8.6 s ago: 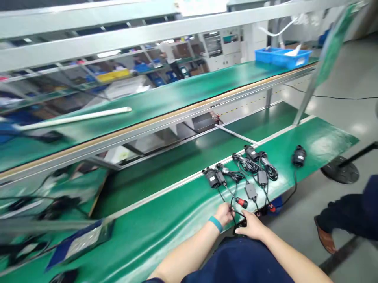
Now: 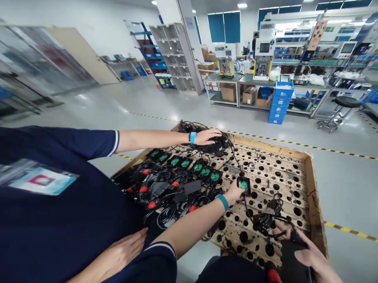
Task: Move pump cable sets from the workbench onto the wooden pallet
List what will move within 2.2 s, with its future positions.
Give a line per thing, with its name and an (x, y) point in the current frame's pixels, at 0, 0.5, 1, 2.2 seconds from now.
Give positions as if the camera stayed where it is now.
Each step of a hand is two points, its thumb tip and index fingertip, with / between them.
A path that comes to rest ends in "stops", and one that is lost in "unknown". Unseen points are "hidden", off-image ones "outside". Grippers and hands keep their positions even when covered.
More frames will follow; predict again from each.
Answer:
black pump with cable set: (265, 219) (268, 226) (259, 221) (245, 228)
right hand: (294, 248)/(285, 234) outside/(297, 258) (302, 282)/(289, 258) (256, 220)/(256, 247)

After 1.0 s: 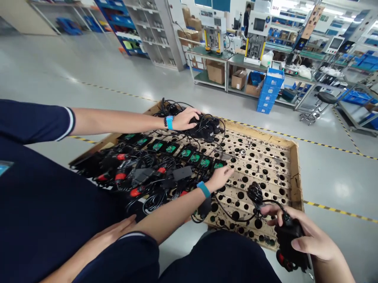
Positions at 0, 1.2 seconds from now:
black pump with cable set: (255, 200) (242, 208)
left hand: (233, 169)/(231, 173) (231, 180)/(242, 211)
right hand: (293, 244)/(281, 228) (254, 200)/(252, 222)

